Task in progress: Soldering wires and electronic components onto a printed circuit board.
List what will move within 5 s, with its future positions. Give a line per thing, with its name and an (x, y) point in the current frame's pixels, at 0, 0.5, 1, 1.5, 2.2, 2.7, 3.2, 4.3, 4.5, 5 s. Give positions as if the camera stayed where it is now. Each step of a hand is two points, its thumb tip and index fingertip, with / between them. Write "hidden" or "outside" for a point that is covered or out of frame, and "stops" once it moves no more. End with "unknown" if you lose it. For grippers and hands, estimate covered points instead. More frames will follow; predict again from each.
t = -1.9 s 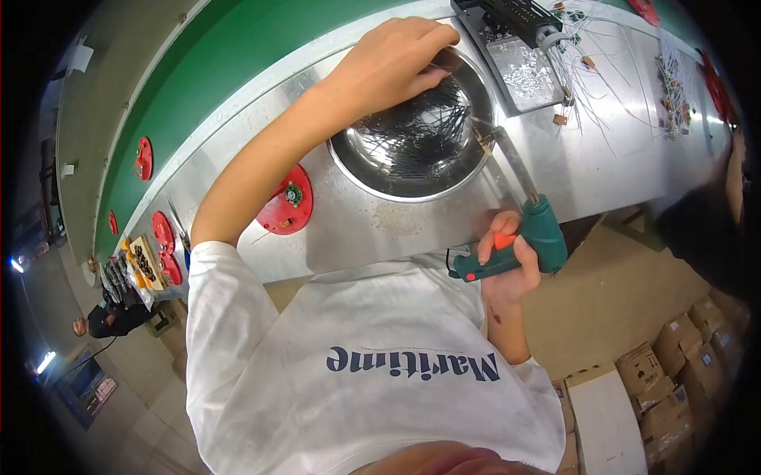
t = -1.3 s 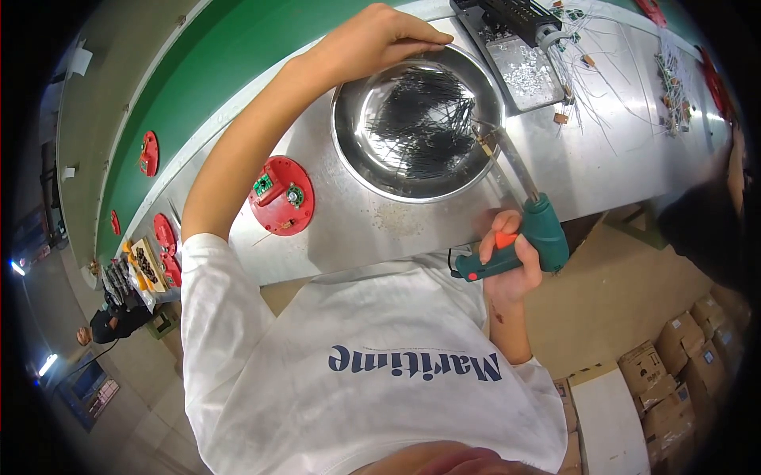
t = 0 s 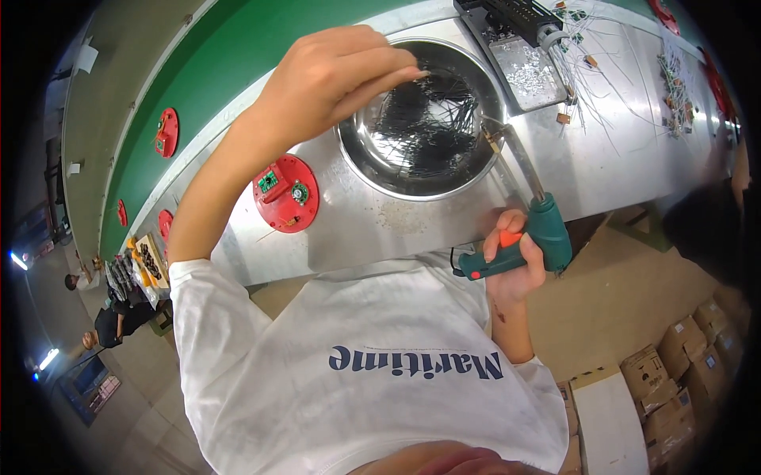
green soldering gun: (545, 235) (594, 241) (559, 216) (558, 210) (560, 214) (557, 214) (456, 200) (425, 186) (422, 185) (419, 182)
thin black sleeve: hidden hidden hidden hidden hidden hidden (387, 251) (380, 226) (381, 222) (379, 211)
left hand: (412, 82)/(411, 70) (511, 57)/(501, 44) (252, 103)/(245, 87) (260, 176)/(253, 161) (412, 157)/(402, 151) (378, 157)/(375, 151) (376, 260)/(371, 257) (376, 237)/(379, 223) (375, 233)/(374, 222) (370, 225)/(365, 213)
right hand: (528, 239)/(514, 223) (583, 246)/(569, 230) (545, 218)/(524, 207) (546, 218)/(528, 204) (549, 220)/(531, 207) (544, 220)/(526, 205) (413, 238)/(418, 200) (390, 220)/(393, 191) (388, 217)/(392, 190) (388, 210)/(392, 188)

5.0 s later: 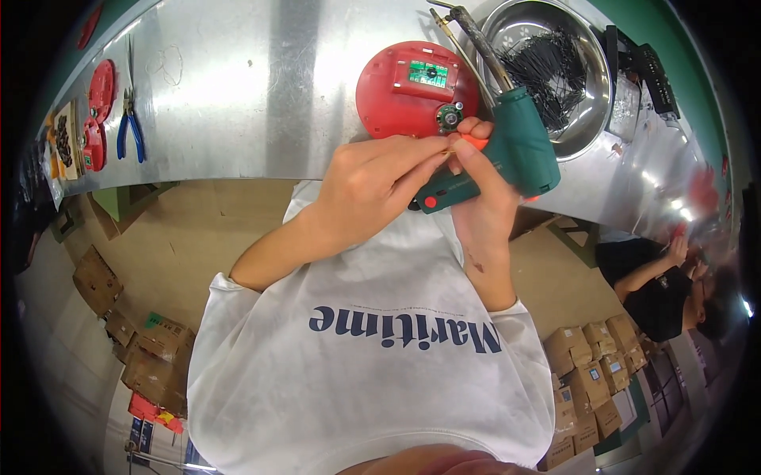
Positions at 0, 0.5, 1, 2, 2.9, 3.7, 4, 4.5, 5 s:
green soldering gun: (518, 142) (547, 202) (545, 199) (568, 227) (578, 229) (579, 224) (579, 225) (580, 226) (531, 163)
red disc with circuit board: (416, 96) (420, 95) (424, 91) (427, 89) outside hidden hidden hidden hidden
red disc with circuit board: hidden hidden hidden hidden hidden (364, 50) (367, 87) stops
left hand: (432, 156)/(439, 140) (424, 104)/(420, 101) (422, 101)/(419, 99) (421, 98)/(416, 99) unknown
right hand: (462, 149)/(477, 129) (511, 203)/(507, 186) (507, 203)/(503, 190) (545, 234)/(545, 201) (563, 231)/(554, 215) (565, 227)/(556, 208) (566, 227)/(556, 208) (568, 228)/(557, 211) (459, 179)/(486, 144)

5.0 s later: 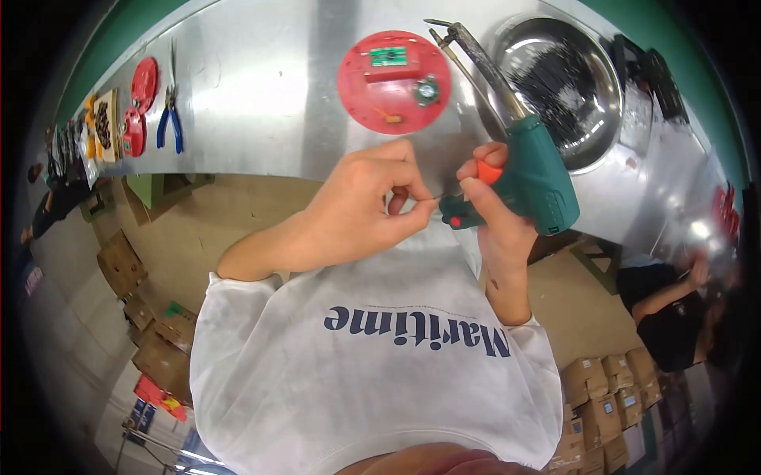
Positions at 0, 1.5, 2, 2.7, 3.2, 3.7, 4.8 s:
green soldering gun: (535, 172) (473, 126) (470, 122) (521, 194) (528, 199) (522, 205) (571, 232)
red disc with circuit board: (394, 82) (394, 82) (394, 82) (387, 120) (391, 119) (391, 119) (357, 48)
thin black sleeve: (442, 196) (406, 152) (409, 152) hidden hidden hidden hidden
left hand: (425, 202)/(421, 203) (396, 166)/(395, 155) (398, 167)/(397, 155) (380, 123)/(379, 121) (382, 122)/(381, 120) (381, 119)/(379, 120) (327, 40)/(342, 8)
right hand: (466, 187)/(492, 154) (417, 151)/(432, 121) (418, 145)/(428, 123) (482, 203)/(482, 184) (487, 207)/(486, 195) (480, 212)/(485, 196) (551, 234)/(545, 217)

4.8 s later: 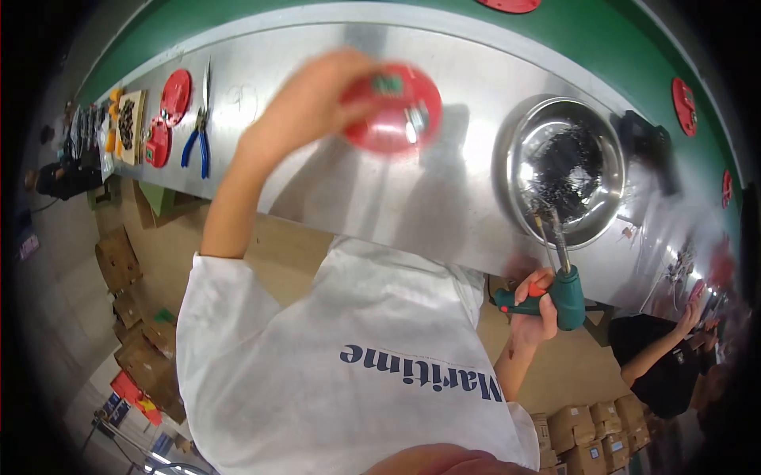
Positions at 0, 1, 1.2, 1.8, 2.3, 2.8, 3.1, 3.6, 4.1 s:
green soldering gun: (565, 296) (577, 297) (580, 297) (568, 291) (564, 293) (575, 297) (573, 292) (521, 236) (527, 226)
red disc with circuit board: (510, 2) (435, 146) stops
thin black sleeve: hidden hidden hidden hidden hidden (569, 158) (529, 198) (445, 273) (450, 252)
left hand: (366, 97)/(384, 67) (421, 138)/(466, 131) (528, 148)/(534, 137) (542, 148)/(542, 143) (543, 155)/(534, 145) (562, 160)/(559, 151) (523, 231)/(522, 225) (435, 281)/(427, 278) (438, 258)/(439, 259)
right hand: (546, 298)/(543, 281) (568, 304)/(557, 287) (571, 303)/(561, 287) (556, 294)/(546, 278) (555, 293)/(543, 275) (565, 299)/(556, 282) (553, 289)/(549, 272) (460, 265)/(481, 226) (461, 242)/(488, 214)

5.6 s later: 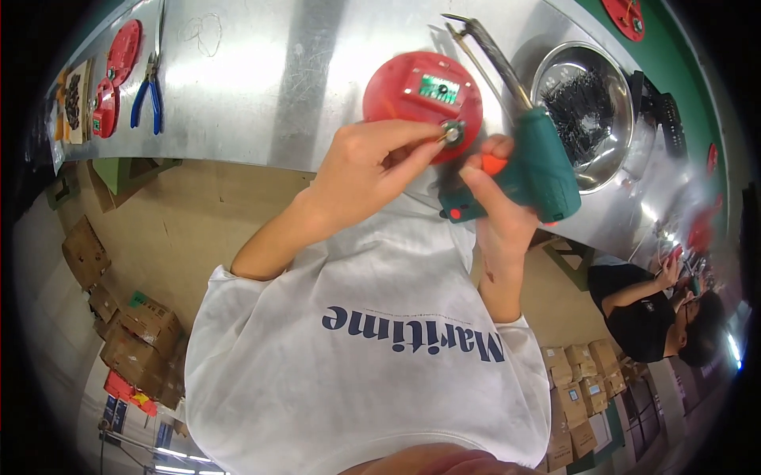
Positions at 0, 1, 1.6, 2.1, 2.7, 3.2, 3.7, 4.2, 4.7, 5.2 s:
green soldering gun: (541, 163) (516, 140) (517, 145) (532, 158) (546, 222) (544, 222) (543, 221) (547, 220) stops
thin black sleeve: (444, 139) (446, 162) (446, 162) hidden hidden hidden hidden hidden hidden hidden
left hand: (430, 149)/(435, 134) (432, 171)/(435, 161) (429, 173)/(434, 163) (423, 149)/(425, 140) (421, 130)/(423, 124) stops
right hand: (469, 173)/(501, 144) (462, 153)/(471, 131) (457, 157)/(473, 134) (480, 159)/(488, 140) (507, 227)/(502, 218) (508, 224)/(504, 206) (505, 224)/(502, 209) (512, 226)/(508, 210) (511, 223)/(507, 198) (516, 224)/(510, 218)

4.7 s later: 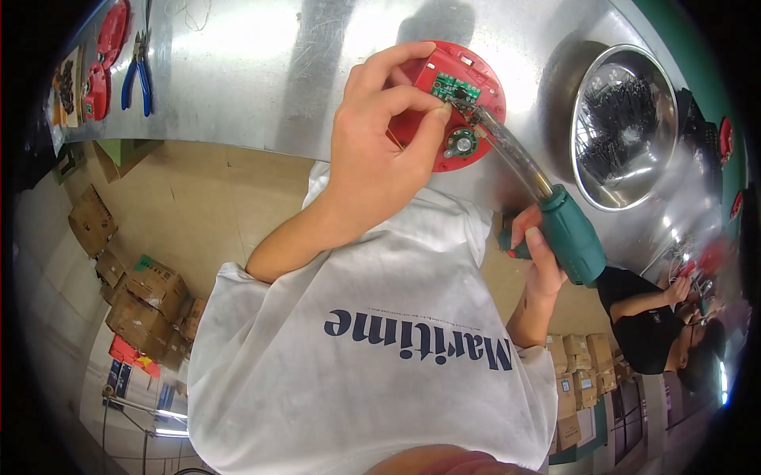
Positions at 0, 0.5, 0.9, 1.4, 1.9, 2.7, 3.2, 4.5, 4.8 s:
green soldering gun: (568, 230) (572, 232) (569, 231) (566, 236) (578, 247) (578, 257) (576, 255) (577, 235) (581, 232)
left hand: (438, 114)/(440, 109) (440, 114)/(440, 109) (440, 115)/(440, 114) (440, 117)/(438, 115) (437, 114)/(437, 112) (435, 114)/(435, 113) (433, 114)/(433, 112) (406, 115)/(408, 105) (410, 121)/(414, 113)
right hand: (531, 231)/(529, 202) (536, 235)/(530, 225) (531, 235)/(526, 210) (527, 233)/(529, 212) (548, 257)/(552, 207) (555, 265)/(552, 237) (551, 264)/(556, 218) (545, 247)/(547, 187) (544, 242)/(546, 186)

